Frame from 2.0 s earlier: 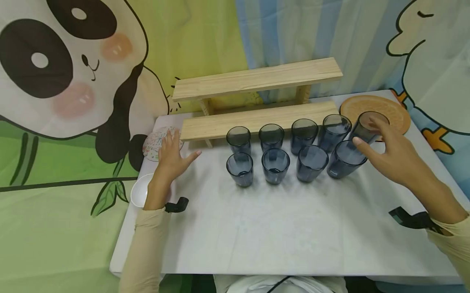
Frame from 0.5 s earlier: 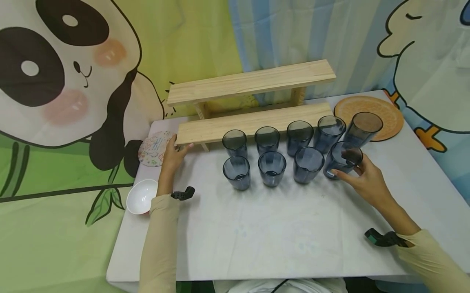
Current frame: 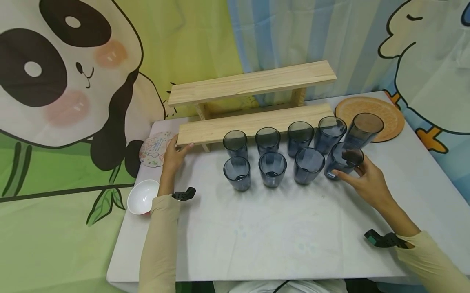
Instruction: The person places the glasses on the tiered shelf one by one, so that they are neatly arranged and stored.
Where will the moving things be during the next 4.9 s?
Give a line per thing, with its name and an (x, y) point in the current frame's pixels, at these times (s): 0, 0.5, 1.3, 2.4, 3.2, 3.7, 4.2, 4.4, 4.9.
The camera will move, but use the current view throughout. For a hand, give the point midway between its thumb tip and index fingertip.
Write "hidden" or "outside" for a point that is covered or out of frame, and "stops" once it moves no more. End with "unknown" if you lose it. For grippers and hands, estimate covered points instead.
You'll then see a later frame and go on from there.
smoky blue glass tumbler: (342, 161) (343, 160) (349, 147) (349, 98) (334, 65) (333, 55) (326, 51) stops
right hand: (339, 162) (340, 160) (345, 147) (345, 97) (330, 63) (328, 51) (323, 45) stops

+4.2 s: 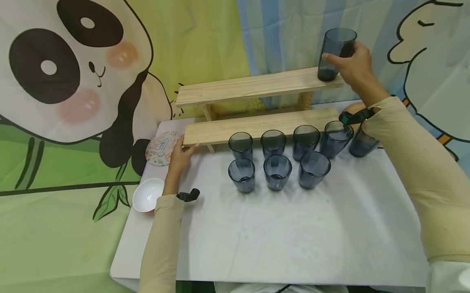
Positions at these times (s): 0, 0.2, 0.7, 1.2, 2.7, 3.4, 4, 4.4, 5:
smoky blue glass tumbler: (314, 169) (314, 169) (314, 169) (314, 169) (314, 169) (314, 169) (316, 168) (323, 149) (317, 104)
right hand: (332, 48) (331, 47) (331, 48) (350, 53) (312, 169) (310, 169) (313, 167) (320, 149) (313, 102)

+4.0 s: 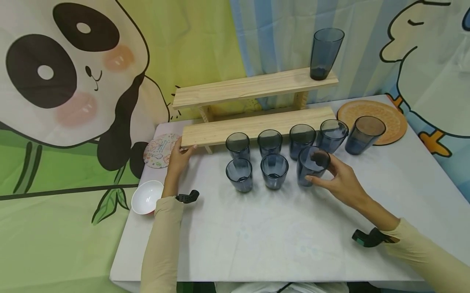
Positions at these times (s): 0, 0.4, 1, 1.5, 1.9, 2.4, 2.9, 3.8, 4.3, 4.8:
smoky blue glass tumbler: (312, 166) (318, 147) (311, 103) (299, 75) (296, 65) (293, 60) stops
right hand: (309, 166) (315, 147) (307, 101) (295, 72) (293, 64) (288, 56) (288, 53) (296, 57) (297, 95) (281, 161)

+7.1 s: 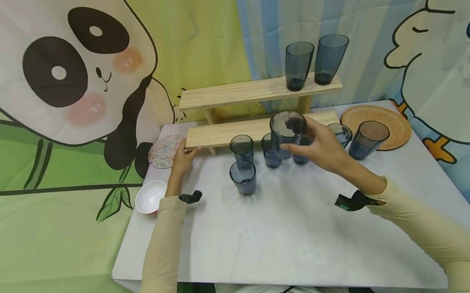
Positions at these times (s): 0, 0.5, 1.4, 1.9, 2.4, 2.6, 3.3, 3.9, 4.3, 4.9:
smoky blue glass tumbler: (286, 135) (277, 96) (265, 70) stops
right hand: (282, 133) (273, 93) (261, 67) (260, 60) (264, 58) (266, 63) (265, 110) (248, 176) (240, 177) (239, 177)

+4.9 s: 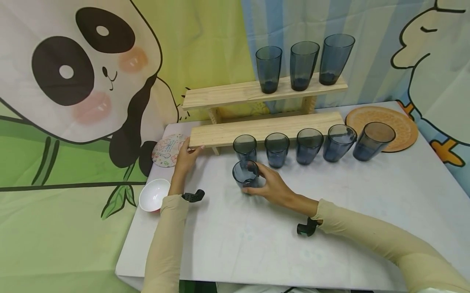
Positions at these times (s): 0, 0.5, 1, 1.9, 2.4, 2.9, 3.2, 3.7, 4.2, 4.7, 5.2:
smoky blue glass tumbler: (247, 177) (246, 173) (244, 136) (237, 79) (236, 74) stops
right hand: (242, 177) (242, 173) (240, 136) (232, 73) (231, 65) (234, 63) (235, 65) (240, 85) (320, 89) (388, 118) (372, 140)

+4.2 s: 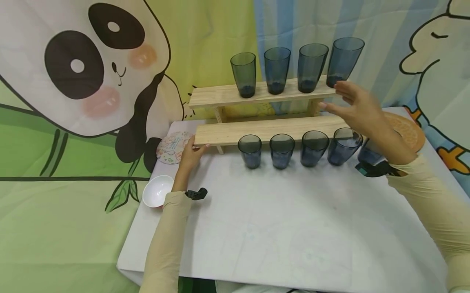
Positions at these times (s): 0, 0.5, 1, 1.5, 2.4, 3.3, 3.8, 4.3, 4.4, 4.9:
smoky blue glass tumbler: (370, 153) (370, 153) (379, 146) (378, 145) (364, 100) (255, 107) (220, 97) (207, 81) (207, 79) (207, 77)
right hand: (328, 91) (395, 123) (379, 144) (376, 148) (361, 99) (250, 107) (217, 96) (204, 72) (204, 70) (204, 68)

